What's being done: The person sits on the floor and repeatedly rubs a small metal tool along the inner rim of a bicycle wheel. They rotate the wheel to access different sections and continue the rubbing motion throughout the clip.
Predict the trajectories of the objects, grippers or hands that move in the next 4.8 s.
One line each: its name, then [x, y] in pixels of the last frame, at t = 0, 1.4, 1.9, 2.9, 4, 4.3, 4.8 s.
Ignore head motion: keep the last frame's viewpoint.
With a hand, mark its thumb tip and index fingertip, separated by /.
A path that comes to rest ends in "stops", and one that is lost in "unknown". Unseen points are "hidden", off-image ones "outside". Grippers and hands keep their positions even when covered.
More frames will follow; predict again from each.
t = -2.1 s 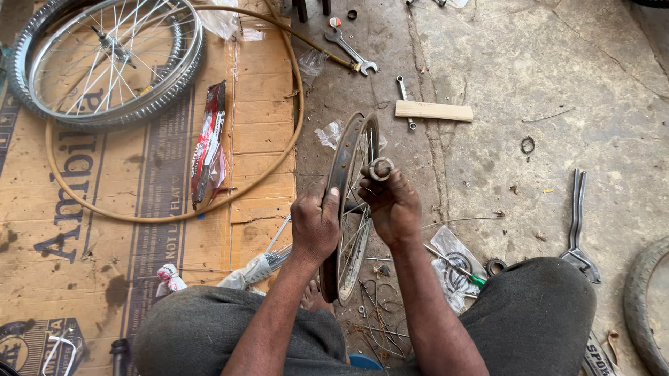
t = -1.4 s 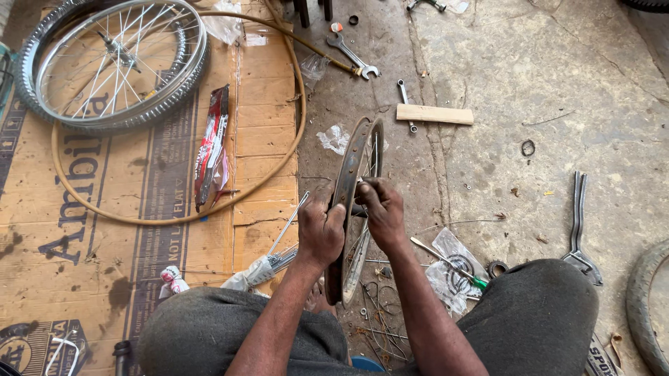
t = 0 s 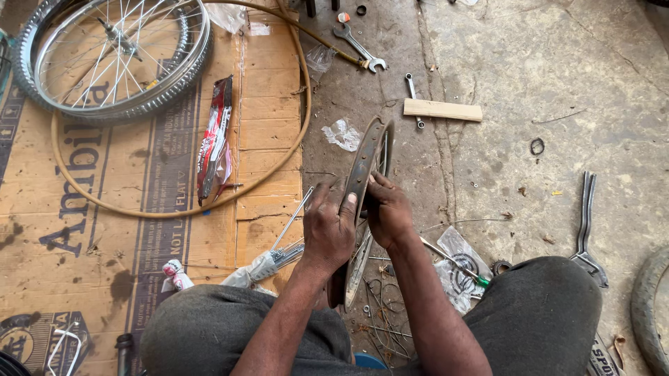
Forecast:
small rusty spoked bicycle wheel: [361, 212] [362, 216] [361, 216] [365, 216] [357, 209] [354, 208] [348, 207]
small round metal spoke key: [371, 180] hidden hidden hidden [360, 202] [349, 198] [364, 184]
left hand: [350, 195]/[347, 183] [350, 212]/[346, 189] [350, 212]/[349, 189] [354, 215]/[350, 194] [335, 210]/[337, 188] [335, 191]/[337, 186] [325, 184]/[341, 195]
right hand: [371, 179]/[357, 171] [355, 191]/[365, 203] [356, 199]/[360, 192] [354, 195]/[368, 204] [350, 203]/[347, 196] [349, 205]/[340, 193] [366, 190]/[363, 182]

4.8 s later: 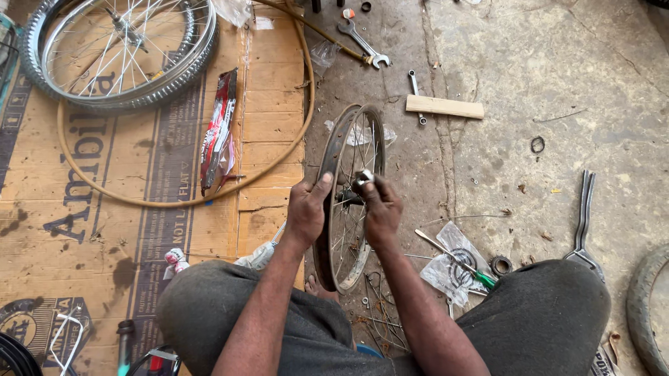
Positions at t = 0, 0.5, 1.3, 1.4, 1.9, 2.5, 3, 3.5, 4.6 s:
small round metal spoke key: [365, 178] [346, 186] hidden hidden hidden hidden hidden hidden hidden
left hand: [327, 175]/[343, 187] [326, 179]/[331, 192] [331, 199]/[333, 176] [331, 200]/[331, 177] [330, 194]/[332, 175] [336, 195]/[340, 179] [336, 194]/[337, 180] [325, 197]/[326, 177] [337, 205]/[333, 180]
right hand: [368, 183]/[364, 176] [349, 196]/[345, 182] [351, 186]/[343, 176] [349, 196]/[344, 182] [353, 190]/[344, 174] [353, 189]/[346, 177] [349, 202]/[345, 178] [344, 205]/[340, 197] [339, 193]/[348, 181]

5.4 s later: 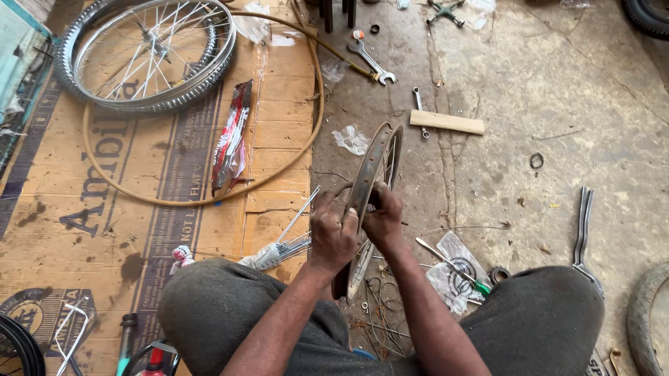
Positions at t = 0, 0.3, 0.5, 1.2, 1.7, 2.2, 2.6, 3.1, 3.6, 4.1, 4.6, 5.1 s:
small rusty spoked bicycle wheel: [367, 211] [366, 213] [369, 211] [365, 212] [365, 213] [367, 213] [372, 212] [370, 210] [362, 210] [365, 215] [356, 222] [356, 210]
small round metal spoke key: hidden hidden hidden [367, 209] hidden hidden hidden hidden hidden [363, 210] [356, 219] [359, 207]
left hand: [349, 208]/[352, 187] [347, 208]/[348, 192] [351, 207]/[347, 192] [350, 203]/[348, 190] [344, 209]/[342, 191] [347, 202]/[350, 191] [361, 203]/[358, 191] [351, 204]/[344, 189] [348, 199]/[350, 188] [346, 204]/[351, 206] [343, 182]/[347, 199] [334, 176]/[339, 174]
right hand: [350, 196]/[359, 190] [348, 206]/[346, 194] [368, 209]/[354, 197] [348, 201]/[353, 198] [357, 206]/[356, 196] [358, 217]/[358, 211] [357, 194]/[367, 196] [364, 212]/[360, 198] [358, 206]/[352, 196] [357, 204]/[349, 198] [354, 232]/[357, 224] [358, 215]/[356, 202]

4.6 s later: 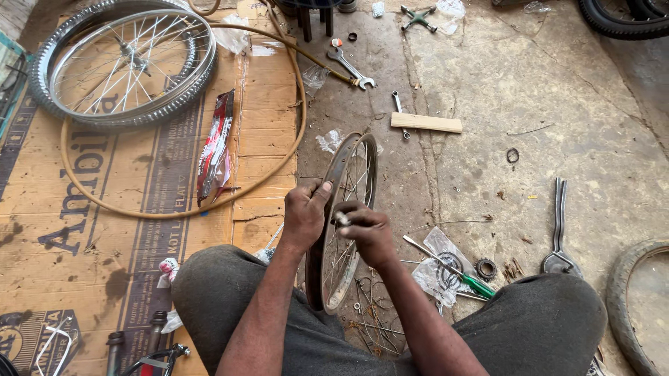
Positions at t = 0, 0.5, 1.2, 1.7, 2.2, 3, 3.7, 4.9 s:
small rusty spoked bicycle wheel: [342, 221] [341, 210] [350, 210] [345, 213] stops
small round metal spoke key: [342, 218] [344, 207] [345, 210] [347, 212] [348, 200] [345, 206] hidden hidden
left hand: [327, 183]/[332, 200] [318, 176]/[323, 175] [329, 182]/[331, 177] [335, 188]/[335, 189] [320, 184]/[321, 193] [327, 192]/[331, 183] [324, 185]/[325, 178] [328, 195]/[331, 181]
right hand: [341, 232]/[342, 223] [344, 214]/[341, 202] [343, 220]/[342, 204] [338, 220]/[339, 214] [353, 207]/[351, 199] [344, 208]/[338, 197] [336, 215]/[334, 210] [341, 217]/[339, 215]

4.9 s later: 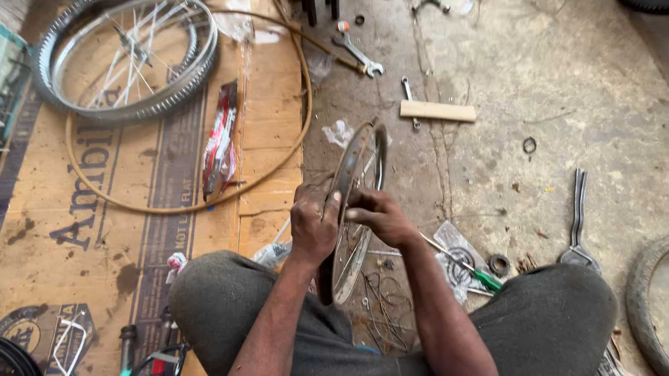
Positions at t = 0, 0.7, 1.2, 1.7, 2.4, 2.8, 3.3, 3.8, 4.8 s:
small rusty spoked bicycle wheel: [351, 212] [360, 214] [358, 214] [358, 215] [351, 226] [351, 227] [353, 225] [352, 224] [369, 216]
small round metal spoke key: hidden hidden hidden [367, 187] [353, 197] [358, 185] [358, 197] [361, 200] [389, 187]
left hand: [335, 194]/[337, 179] [346, 195]/[346, 180] [340, 207]/[349, 188] [337, 210]/[340, 202] [335, 187]/[344, 190] [334, 186]/[341, 198] [338, 183]/[341, 184] [353, 186]/[349, 185] [373, 235]/[371, 223]
right hand: [348, 216]/[347, 213] [356, 212]/[345, 200] [340, 201]/[344, 199] [364, 192]/[365, 188] [356, 198]/[346, 191] [357, 182]/[345, 192] [352, 195]/[359, 194] [353, 201]/[358, 197] [389, 193]/[386, 186]

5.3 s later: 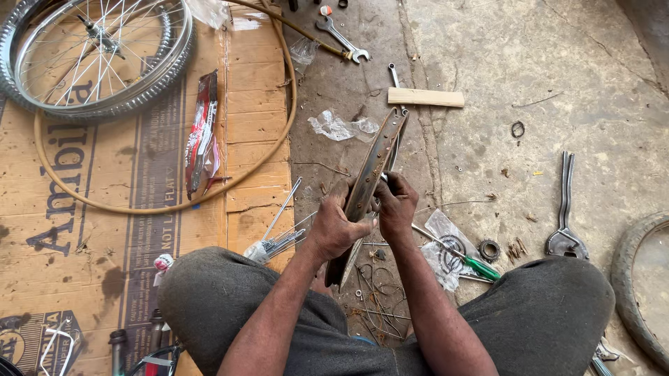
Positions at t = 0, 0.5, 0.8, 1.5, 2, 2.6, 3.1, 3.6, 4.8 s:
small round metal spoke key: [384, 179] [384, 172] [359, 184] [357, 184] [357, 186] [359, 186] [360, 187] [373, 171] [357, 183]
left hand: [373, 224]/[370, 210] [350, 180]/[353, 189] [342, 178]/[346, 174] [342, 175]/[347, 165] [341, 177]/[345, 195] [352, 183]/[350, 169] [347, 172]/[343, 161] [348, 178]/[347, 164] [340, 171]/[344, 163]
right hand: [376, 180]/[376, 175] [373, 182]/[379, 174] [352, 191]/[358, 180] [357, 188]/[354, 178] [359, 190]/[353, 182] [358, 172]/[349, 182] [358, 192]/[361, 187] [376, 178]/[375, 174] [361, 187]/[357, 179]

